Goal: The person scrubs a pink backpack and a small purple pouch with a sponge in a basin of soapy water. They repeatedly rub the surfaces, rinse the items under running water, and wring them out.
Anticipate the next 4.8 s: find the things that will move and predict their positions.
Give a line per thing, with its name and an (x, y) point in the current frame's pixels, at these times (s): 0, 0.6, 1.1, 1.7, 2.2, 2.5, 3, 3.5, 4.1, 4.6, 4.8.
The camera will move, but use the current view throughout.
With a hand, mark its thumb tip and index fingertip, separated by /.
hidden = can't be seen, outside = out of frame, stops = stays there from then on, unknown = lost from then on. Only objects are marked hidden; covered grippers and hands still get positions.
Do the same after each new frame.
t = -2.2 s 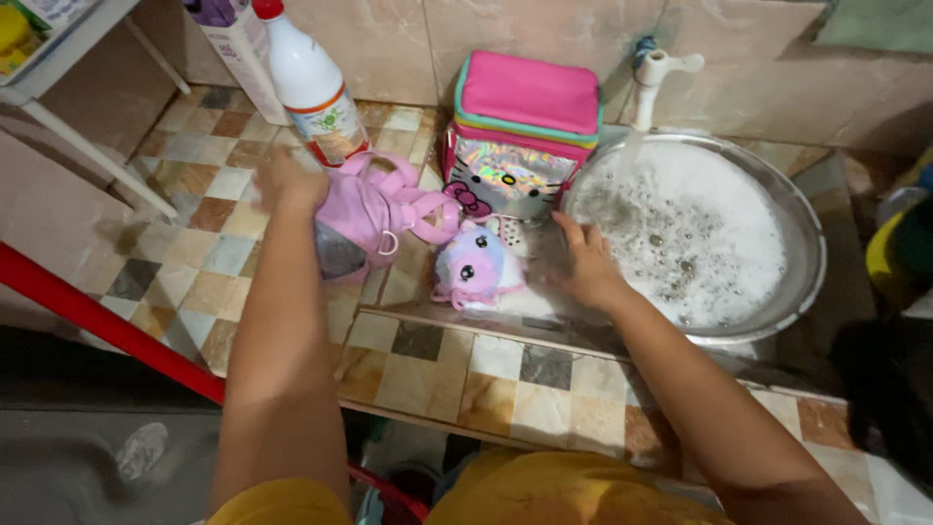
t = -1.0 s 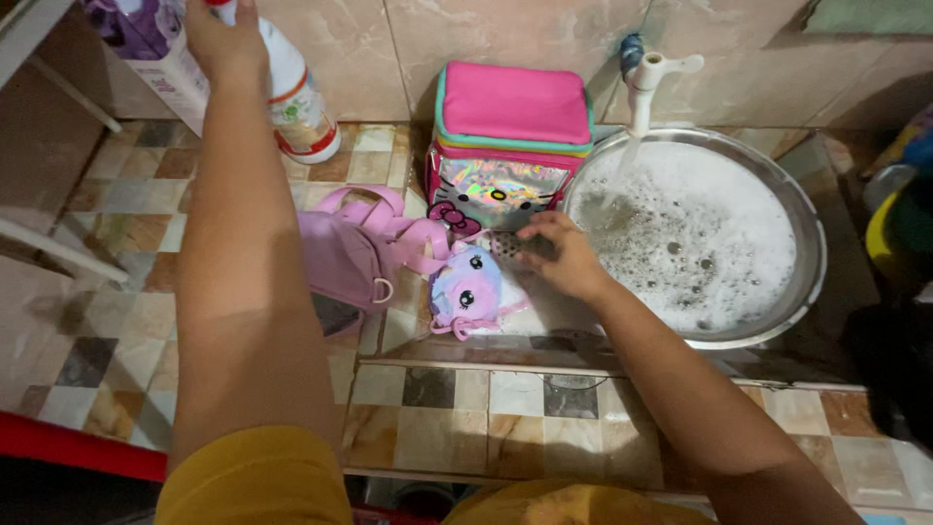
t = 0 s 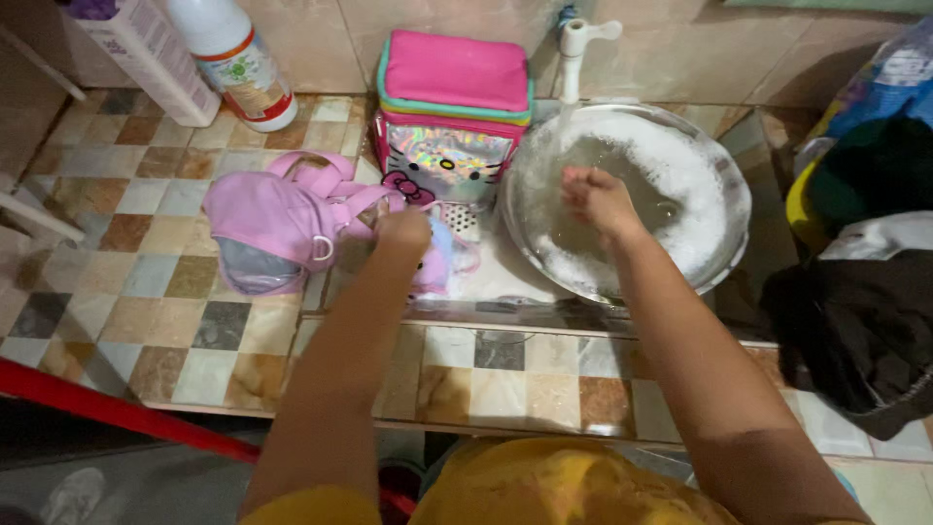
small purple unicorn pouch: (433, 257) (409, 282) (408, 239) (422, 250) (438, 279) (435, 271) (424, 274) (425, 265) (416, 265) (427, 286) (414, 280)
teal scrubbing sponge brush: hidden hidden hidden hidden hidden (714, 102) (408, 235) (428, 217) (407, 237) (403, 226) (401, 227)
left hand: (428, 236)/(418, 227) (400, 291)/(364, 276) (412, 260)/(395, 248) (428, 265)/(407, 241) (438, 323)/(440, 256) (443, 296)/(436, 252) (418, 263)/(413, 244) (418, 261)/(413, 241) (409, 262)/(405, 239) (425, 261)/(416, 250) (397, 267)/(400, 258)
right hand: (569, 183)/(565, 179) (673, 135)/(676, 141) (667, 165)/(672, 178) (654, 144)/(671, 149) (666, 144)/(675, 156) (696, 110)/(716, 71) (409, 263)/(385, 223) (410, 255)/(396, 218) (405, 259)/(390, 222) (401, 261)/(405, 208) (387, 258)/(387, 206)

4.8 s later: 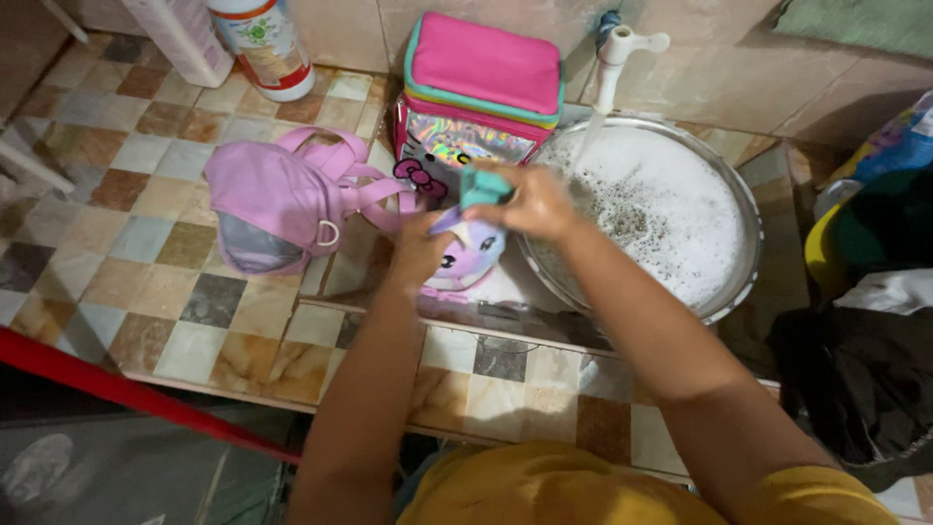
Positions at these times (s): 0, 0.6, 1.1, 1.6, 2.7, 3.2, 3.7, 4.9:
small purple unicorn pouch: (466, 249) (446, 237) (439, 211) (439, 258) (443, 266) (443, 262) (440, 256) (425, 265)
teal scrubbing sponge brush: (484, 190) (451, 172) (457, 225) (455, 233) (423, 184) (451, 212) (478, 235) (439, 216)
left hand: (455, 232)/(459, 223) (432, 215)/(426, 194) (429, 208)/(432, 198) (430, 240)/(430, 236) (426, 230)/(427, 227) (422, 224)/(423, 227) (445, 228)/(431, 225) (425, 221)/(430, 217)
right hand: (466, 220)/(471, 165) (442, 197)/(470, 167) (442, 228)/(462, 198) (435, 243)/(451, 201) (428, 212)/(443, 181) (444, 214)/(464, 189) (461, 222)/(485, 197) (431, 246)/(428, 195)

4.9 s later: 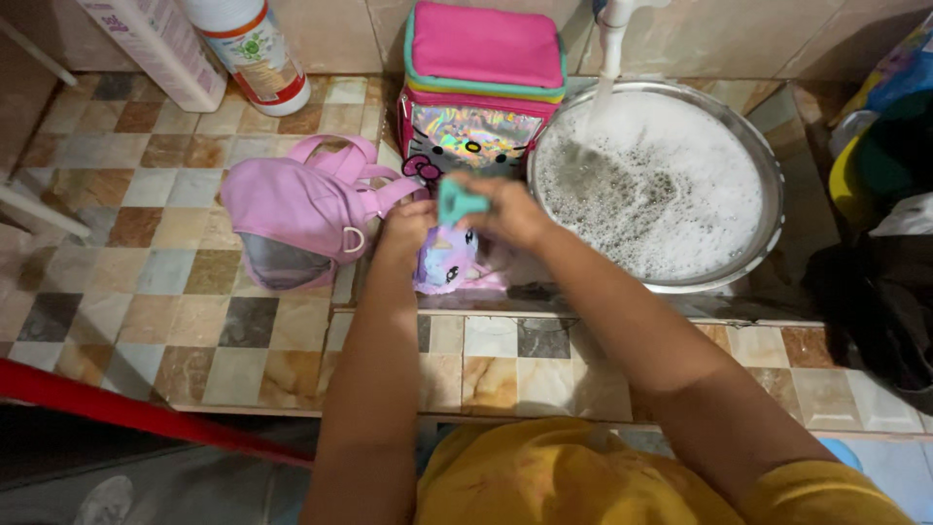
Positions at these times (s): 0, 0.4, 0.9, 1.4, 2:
small purple unicorn pouch: (446, 257) (442, 252) (442, 247) (448, 232) (467, 239)
teal scrubbing sponge brush: (459, 203) (464, 187) (476, 206) (471, 223) (483, 170)
left hand: (440, 213)/(444, 208) (434, 212)/(441, 211) (438, 227)/(428, 208) (434, 194)/(439, 189) (437, 192)/(442, 184)
right hand: (455, 234)/(445, 184) (453, 219)/(460, 167) (472, 225)/(489, 181) (453, 238)/(462, 203) (480, 214)/(500, 165)

